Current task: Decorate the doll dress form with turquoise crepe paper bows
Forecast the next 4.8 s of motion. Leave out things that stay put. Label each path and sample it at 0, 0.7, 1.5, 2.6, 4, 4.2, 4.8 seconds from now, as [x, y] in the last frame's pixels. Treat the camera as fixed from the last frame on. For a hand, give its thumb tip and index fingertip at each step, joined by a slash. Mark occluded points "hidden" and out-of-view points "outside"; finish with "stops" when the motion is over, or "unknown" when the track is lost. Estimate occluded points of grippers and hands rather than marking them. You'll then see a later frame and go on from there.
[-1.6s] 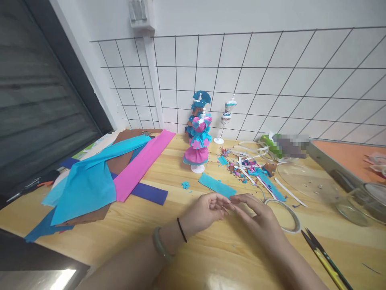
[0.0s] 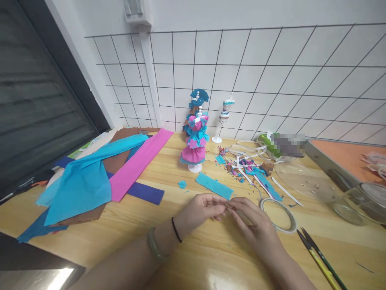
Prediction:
short strip of double-sided tape: [227, 205] [222, 198] [229, 208] [227, 211] [221, 203] [223, 204] [222, 198]
left hand: [228, 210]/[232, 206] [218, 195]/[220, 200] [227, 206]/[232, 220] [228, 209]/[238, 224] [217, 194]/[231, 221] [219, 196]/[231, 223] [214, 189]/[220, 206]
right hand: [234, 213]/[225, 206] [235, 205]/[229, 198] [225, 214]/[222, 211] [223, 219]/[219, 212] [229, 212]/[222, 210] [229, 212]/[225, 207] [230, 199]/[229, 212]

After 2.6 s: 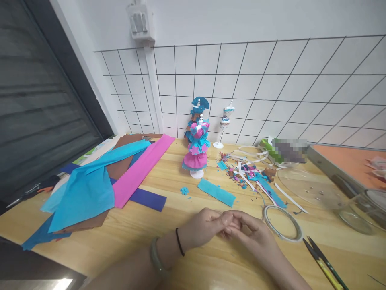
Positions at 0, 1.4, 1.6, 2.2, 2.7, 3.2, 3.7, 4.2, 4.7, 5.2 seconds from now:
short strip of double-sided tape: [229, 217] [224, 209] [226, 210] [225, 204] [197, 175] [195, 176] [195, 174] [195, 174] [196, 173] [195, 177]
left hand: [231, 216]/[241, 231] [219, 200]/[235, 228] [222, 202]/[234, 231] [216, 195]/[222, 213] [192, 175]/[187, 171] [193, 174]/[192, 169] [193, 174]/[192, 168] [194, 173]/[192, 168] [193, 173]/[191, 168] [188, 171]/[187, 169]
right hand: [226, 226]/[222, 219] [231, 219]/[224, 217] [231, 219]/[228, 214] [232, 205]/[232, 219] [202, 183]/[198, 177] [205, 189]/[195, 174] [205, 189]/[195, 172] [206, 190]/[195, 173] [200, 180]/[199, 171] [201, 183]/[198, 180]

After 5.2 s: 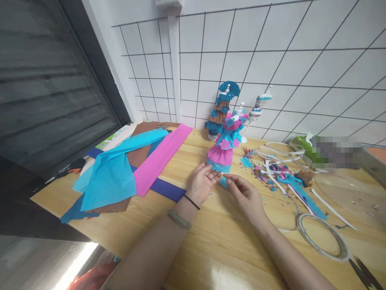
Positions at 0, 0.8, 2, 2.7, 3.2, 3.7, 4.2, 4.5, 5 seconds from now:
small turquoise crepe paper flower: [206, 186] [206, 186] [206, 186] [208, 186] [206, 184] [215, 182] [221, 186] [223, 185] [224, 184]
left hand: [213, 167]/[211, 164] [211, 168]/[211, 164] [200, 166]/[198, 164] [208, 187]/[207, 189] [211, 187]/[206, 185] [215, 185]/[213, 188] [224, 186]/[222, 183] [227, 197]/[225, 179] [225, 194]/[222, 178]
right hand: [228, 182]/[223, 177] [231, 175]/[231, 166] [234, 174]/[238, 168] [227, 184]/[220, 191] [224, 185]/[222, 184] [225, 186]/[224, 181] [224, 187]/[225, 177] [226, 186]/[228, 176] [227, 186]/[229, 177]

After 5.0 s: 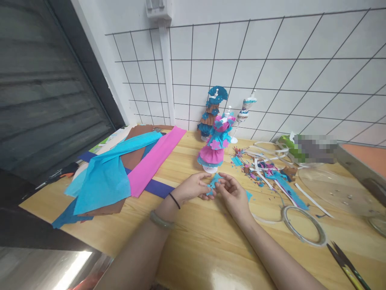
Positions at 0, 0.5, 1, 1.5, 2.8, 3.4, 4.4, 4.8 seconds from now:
small turquoise crepe paper flower: [215, 181] [216, 181] [216, 180] [216, 180] [209, 167] stops
small turquoise crepe paper flower: [210, 191] [207, 192] [201, 190] [211, 201] stops
left hand: [215, 191]/[214, 177] [213, 191]/[212, 176] [205, 187]/[206, 183] [202, 179]/[202, 174] [207, 169]/[209, 167] [207, 168]/[210, 167] [205, 166]/[211, 167] [202, 161]/[210, 166]
right hand: [217, 183]/[219, 175] [218, 183]/[220, 174] [218, 181]/[221, 174] [219, 182]/[221, 174] [213, 169]/[215, 158] [213, 169]/[216, 158] [212, 166]/[219, 156] [212, 166]/[219, 156]

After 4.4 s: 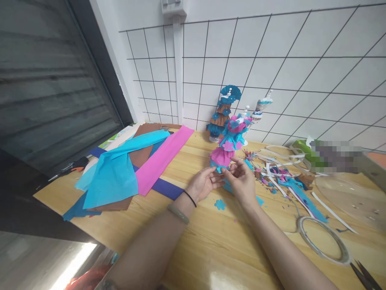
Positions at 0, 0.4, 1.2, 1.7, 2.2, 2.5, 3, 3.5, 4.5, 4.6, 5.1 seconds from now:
left hand: [215, 168]/[221, 169] [212, 163]/[220, 168] [219, 171]/[219, 171] [222, 176]/[222, 171] [223, 177]/[223, 171] [223, 177]/[223, 171] [222, 177]/[221, 170] [223, 177]/[220, 172] [222, 179]/[218, 173] [222, 179]/[218, 173] [219, 175]/[216, 171]
right hand: [223, 169]/[230, 159] [224, 169]/[231, 159] [234, 167]/[238, 162] [228, 170]/[234, 170] [227, 171]/[233, 165] [226, 172]/[233, 169] [227, 172]/[233, 167] [238, 167]/[237, 170] [244, 106]/[240, 109] [241, 107]/[241, 110] [237, 105]/[242, 113]

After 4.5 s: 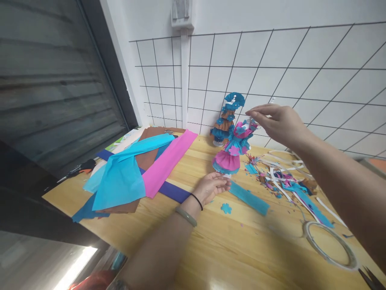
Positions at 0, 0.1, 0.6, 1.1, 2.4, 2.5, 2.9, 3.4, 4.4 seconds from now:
doll dress form with pink and turquoise dress: [235, 148] [235, 148] [235, 146] [232, 148] [228, 147] [228, 147] [227, 146] [227, 149] [227, 151]
left hand: [229, 183]/[224, 177] [228, 182]/[225, 176] [225, 179]/[222, 175] [222, 175]/[218, 176] [220, 174]/[217, 175] [220, 174]/[217, 175] [219, 174]/[218, 174] stops
right hand: [251, 113]/[247, 116] [249, 114]/[248, 117] [245, 112]/[249, 119] [240, 112]/[240, 118] [239, 112]/[238, 117] [240, 112]/[238, 117] [240, 111]/[236, 118] [244, 116]/[239, 116] [288, 141]/[285, 132]

